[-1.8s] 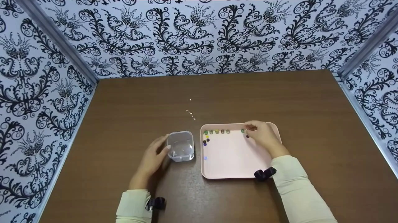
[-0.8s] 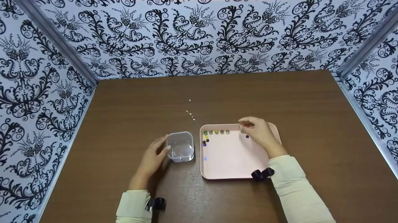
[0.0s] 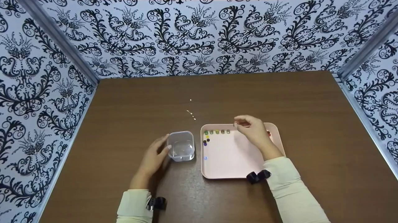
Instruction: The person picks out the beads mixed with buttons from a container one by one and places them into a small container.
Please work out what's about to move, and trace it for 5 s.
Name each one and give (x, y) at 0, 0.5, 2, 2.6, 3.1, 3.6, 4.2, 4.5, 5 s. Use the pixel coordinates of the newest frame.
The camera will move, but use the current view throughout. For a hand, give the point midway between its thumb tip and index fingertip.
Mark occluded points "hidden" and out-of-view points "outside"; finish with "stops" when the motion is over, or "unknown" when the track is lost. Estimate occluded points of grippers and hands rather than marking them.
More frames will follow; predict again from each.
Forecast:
yellow-green glass bead: (235, 126) (229, 125) (212, 128) (207, 128) (203, 128) (198, 129) (193, 130) (191, 131) (187, 135)
right hand: (236, 124) (230, 124) (214, 128) (208, 128) (205, 127) (199, 128) (194, 129) (192, 131) (186, 135)

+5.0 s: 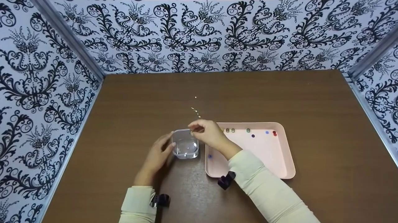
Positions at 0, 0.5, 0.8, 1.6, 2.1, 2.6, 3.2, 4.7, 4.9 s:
yellow-green glass bead: (192, 133) (189, 135) (187, 136) (186, 139) stops
right hand: (191, 133) (188, 135) (187, 137) (184, 140) (183, 141) (182, 136) (186, 134) (209, 125) (212, 123)

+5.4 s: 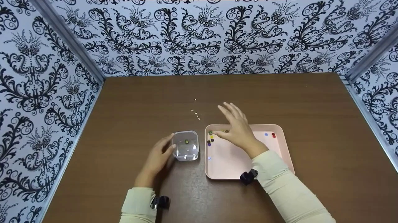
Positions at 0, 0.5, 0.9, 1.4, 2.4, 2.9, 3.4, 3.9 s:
right hand: (217, 121) (224, 118) (229, 117) (236, 116) (247, 116) (248, 120) (247, 125) (248, 129)

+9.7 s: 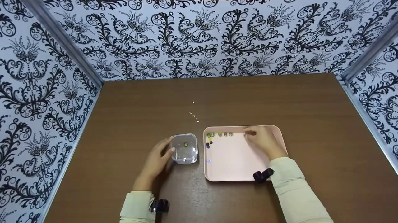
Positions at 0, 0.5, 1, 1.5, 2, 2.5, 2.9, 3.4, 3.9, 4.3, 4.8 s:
green glass bead: (246, 135) (246, 134) (246, 132) (245, 131) (244, 130) (238, 130) (233, 130) (227, 131) (220, 133) (213, 134) (205, 134)
right hand: (247, 136) (248, 134) (247, 132) (246, 131) (245, 130) (240, 130) (235, 129) (228, 130) (221, 132) (214, 132) (206, 133)

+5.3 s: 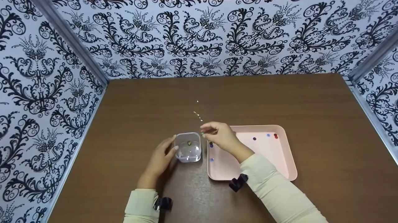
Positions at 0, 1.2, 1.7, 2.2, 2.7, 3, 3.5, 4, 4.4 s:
green glass bead: (203, 134) (193, 141) (190, 143) (189, 145) (190, 149) (190, 152) (190, 156) (190, 156) hidden
right hand: (203, 134) (192, 141) (189, 144) (187, 146) (185, 145) (184, 143) (187, 139) (197, 135) (203, 131)

